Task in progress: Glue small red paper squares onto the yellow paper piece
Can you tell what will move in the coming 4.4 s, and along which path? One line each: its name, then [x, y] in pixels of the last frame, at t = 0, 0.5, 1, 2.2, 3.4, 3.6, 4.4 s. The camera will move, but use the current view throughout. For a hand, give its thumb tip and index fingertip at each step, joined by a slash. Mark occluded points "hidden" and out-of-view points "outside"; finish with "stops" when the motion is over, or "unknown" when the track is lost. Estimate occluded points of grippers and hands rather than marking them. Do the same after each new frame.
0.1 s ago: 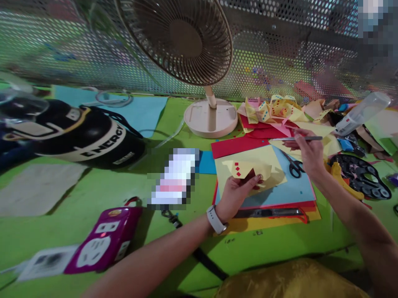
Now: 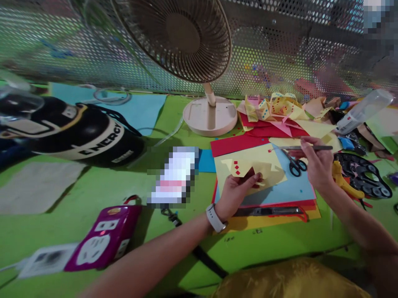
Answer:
metal tweezers: [303, 148] [296, 164] [296, 165] [293, 166] [292, 179] [291, 183] [284, 186]
small red paper square: [269, 151] [259, 166] [259, 166] [257, 166] stops
right hand: [301, 141]/[299, 137] [292, 159]/[290, 156] [290, 161]/[290, 158] [290, 162]/[289, 160] [285, 179]/[284, 173] [284, 182]/[281, 179] [282, 188]/[275, 188]

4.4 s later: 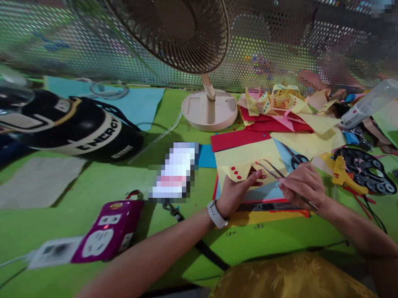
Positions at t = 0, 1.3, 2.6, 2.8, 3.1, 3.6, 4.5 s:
metal tweezers: [287, 182] [297, 165] [297, 165] [297, 165] [297, 164] [298, 158] [293, 157]
small red paper square: [256, 163] [261, 167] stops
left hand: [263, 172]/[260, 167] [263, 179]/[260, 182] stops
right hand: [284, 184]/[277, 185] [295, 162]/[296, 156] [293, 161]/[295, 156] [293, 161]/[294, 156] [294, 160]/[295, 156] [299, 153]/[298, 151] [295, 151]/[294, 150]

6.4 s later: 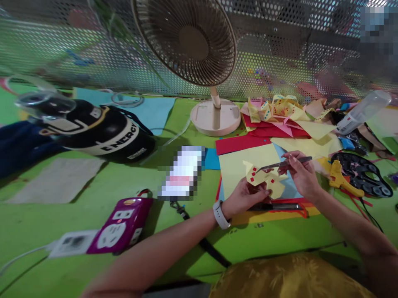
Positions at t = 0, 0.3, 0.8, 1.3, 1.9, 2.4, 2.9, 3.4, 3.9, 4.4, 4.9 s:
yellow folded paper piece: [263, 176] [268, 180] [255, 168] [251, 167] stops
metal tweezers: [285, 163] [285, 161] [312, 144] [303, 182] [285, 187] stops
yellow glue gun: [337, 175] [337, 175] [337, 175] [337, 175] [337, 175] [336, 175] [368, 167] [307, 160] [300, 168] [292, 176] [291, 175]
small red paper square: [272, 180] [275, 185] [263, 166] [260, 163] stops
left hand: [272, 192]/[273, 173] [275, 197]/[275, 177] [267, 177]/[265, 176] [265, 175]/[263, 173] [264, 174]/[262, 174] stops
right hand: [290, 157]/[286, 157] [289, 156]/[285, 155] [318, 140]/[309, 142] [298, 185]/[292, 180] [305, 189]/[289, 185] [347, 191]/[342, 177] [356, 177]/[358, 178] [303, 174]/[299, 169] unknown

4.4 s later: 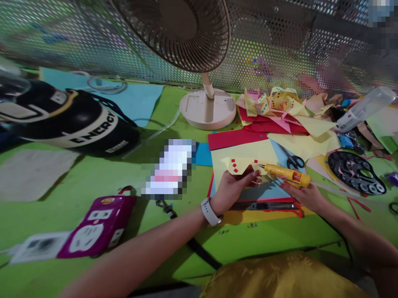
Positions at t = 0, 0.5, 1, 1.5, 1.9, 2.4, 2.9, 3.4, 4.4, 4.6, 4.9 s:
metal tweezers: [281, 186] [281, 186] [281, 186] [281, 186] [281, 186] [281, 186] [281, 186] [285, 178] [276, 129] [267, 126] [265, 129]
yellow glue gun: [289, 175] [288, 175] [288, 175] [287, 177] [286, 179] [328, 175] [335, 172] stops

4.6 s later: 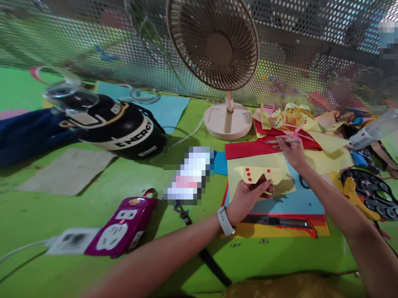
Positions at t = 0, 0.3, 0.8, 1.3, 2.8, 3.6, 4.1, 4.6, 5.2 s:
metal tweezers: [283, 141] [280, 143] [282, 141] [280, 142] [303, 136] [308, 177] stops
small red paper square: hidden hidden hidden hidden [275, 136] [274, 177] stops
right hand: [277, 138]/[275, 139] [275, 139]/[273, 141] [280, 134]/[276, 140] [278, 136]/[277, 139] [300, 128]/[298, 130] [307, 171]/[305, 171] [306, 173]/[304, 173] stops

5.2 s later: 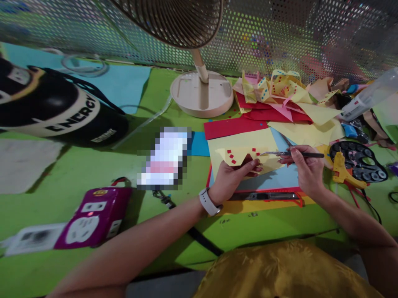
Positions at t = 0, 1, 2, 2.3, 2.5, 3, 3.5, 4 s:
yellow folded paper piece: [243, 154] [246, 156] [247, 155] [252, 159] stops
metal tweezers: [294, 154] [290, 154] [292, 154] [301, 150] [283, 157] [281, 162] [280, 163] [292, 154]
small red paper square: [254, 150] [257, 153] [258, 154] [261, 157] [263, 160] [262, 162] [262, 163] [264, 158]
small red paper square: [258, 154] [260, 158] [261, 159] [264, 163] [266, 165] [264, 168] [263, 169] [266, 163]
left hand: [258, 162]/[256, 162] [261, 166]/[258, 166] [260, 167]/[259, 169] [264, 170]/[260, 173] stops
right hand: [293, 150]/[291, 150] [292, 150]/[289, 150] [295, 149]/[292, 150] [297, 150]/[289, 145] [275, 165]/[273, 157] [273, 169]/[271, 162] [272, 170]/[270, 163] [284, 158]/[280, 150]

